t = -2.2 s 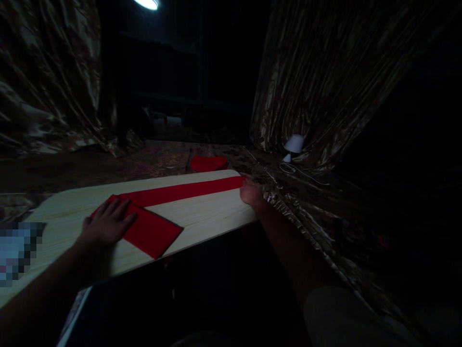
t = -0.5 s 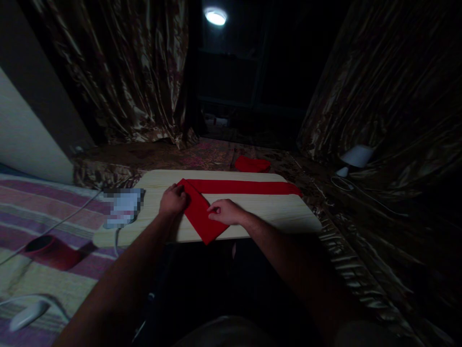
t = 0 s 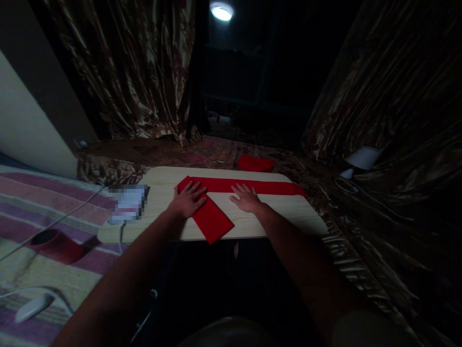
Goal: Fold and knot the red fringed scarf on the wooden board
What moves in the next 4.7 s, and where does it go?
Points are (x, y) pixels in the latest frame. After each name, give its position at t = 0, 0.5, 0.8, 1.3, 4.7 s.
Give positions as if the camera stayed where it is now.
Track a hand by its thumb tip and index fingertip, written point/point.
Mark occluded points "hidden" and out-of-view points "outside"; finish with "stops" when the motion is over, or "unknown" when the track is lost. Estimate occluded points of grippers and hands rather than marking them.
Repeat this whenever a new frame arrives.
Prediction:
right hand: (229, 197)/(232, 186) (233, 194)/(235, 184) (250, 189)/(252, 183) (281, 191)/(285, 188) unknown

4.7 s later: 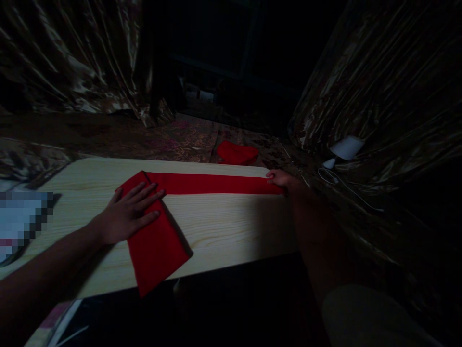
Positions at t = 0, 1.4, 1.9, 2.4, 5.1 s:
red fringed scarf: (184, 186) (161, 199) (178, 195) (148, 238) (182, 221)
left hand: (156, 211)/(164, 191) (145, 206)/(149, 202) (129, 202)/(134, 203) (123, 202)/(127, 202) (183, 193)/(189, 190)

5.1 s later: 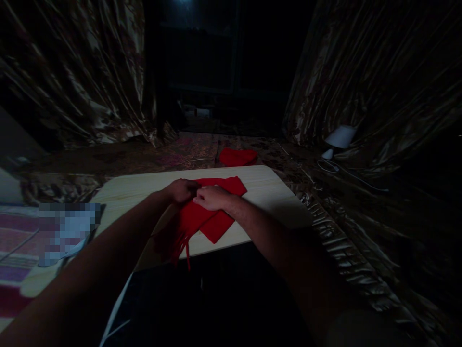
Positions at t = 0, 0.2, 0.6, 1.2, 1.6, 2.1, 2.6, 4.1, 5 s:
red fringed scarf: (199, 216) (199, 215) (205, 218) (209, 210) (214, 211) (218, 212) (214, 212) (204, 206) (196, 207)
left hand: (196, 193)/(201, 190) (196, 195)/(200, 190) (196, 194)/(200, 188) (194, 190)/(195, 188) (221, 194)/(230, 194) (222, 196)/(231, 191) (228, 180)/(228, 184) (187, 186)/(189, 187) (191, 193)/(192, 195)
right hand: (193, 201)/(198, 201) (193, 200)/(198, 203) (202, 211)/(210, 214) (238, 183)/(226, 183) (237, 183)/(230, 184) (232, 182)/(223, 178) (227, 183)/(220, 175) (230, 184)/(231, 181) (211, 210)/(200, 207)

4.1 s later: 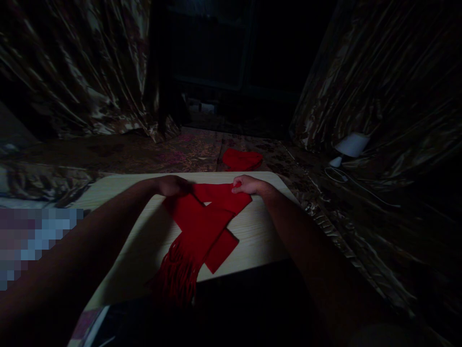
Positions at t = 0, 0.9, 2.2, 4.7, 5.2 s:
red fringed scarf: (203, 217) (195, 221) (222, 201) (206, 222) (203, 223)
left hand: (185, 194)/(188, 193) (189, 203)/(190, 204) (207, 220)/(215, 211) (197, 215)/(204, 212) (199, 209)/(205, 204)
right hand: (234, 192)/(235, 189) (211, 226)/(199, 222) unknown

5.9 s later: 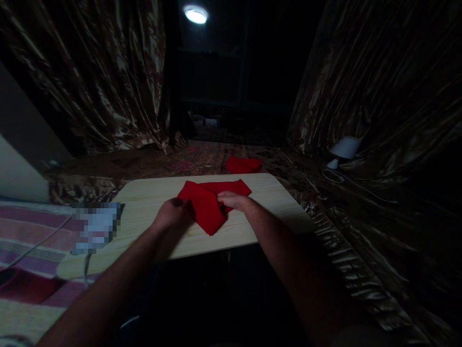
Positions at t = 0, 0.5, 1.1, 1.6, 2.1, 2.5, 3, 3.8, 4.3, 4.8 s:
red fringed scarf: (209, 203) (210, 204) (211, 206) (210, 206) (208, 209) (209, 207) (208, 206) (210, 209) (212, 213) (211, 214)
left hand: (192, 205)/(190, 204) (201, 207)/(199, 201) (203, 220)/(199, 220) (197, 233)/(198, 231) (177, 244)/(183, 244) (204, 251)/(205, 239) (203, 226)/(199, 217) (202, 224)/(198, 224) (194, 212)/(197, 203) (195, 213)/(197, 203)
right hand: (215, 203)/(213, 205) (212, 197)/(209, 201) (211, 197)/(209, 201) (210, 198)/(208, 201) (209, 198)/(209, 201) (210, 199)/(211, 203) (213, 212)/(211, 209) (221, 226)/(221, 221) (227, 223)/(227, 218) (225, 218)/(228, 217)

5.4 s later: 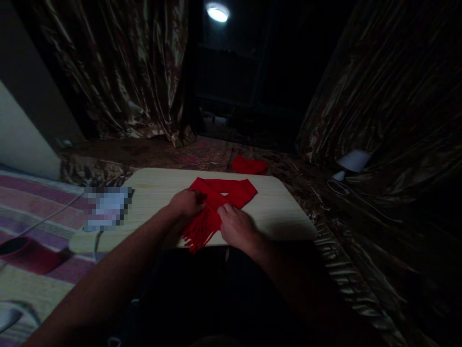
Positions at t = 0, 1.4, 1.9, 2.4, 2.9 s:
left hand: (206, 204)/(204, 198) (203, 205)/(203, 200) (203, 206)/(204, 201) (200, 205)/(201, 203) (199, 177)/(192, 185)
right hand: (224, 222)/(219, 217) (214, 217)/(215, 217) (217, 225)/(217, 226) (227, 214)/(221, 213) (246, 179)/(246, 185)

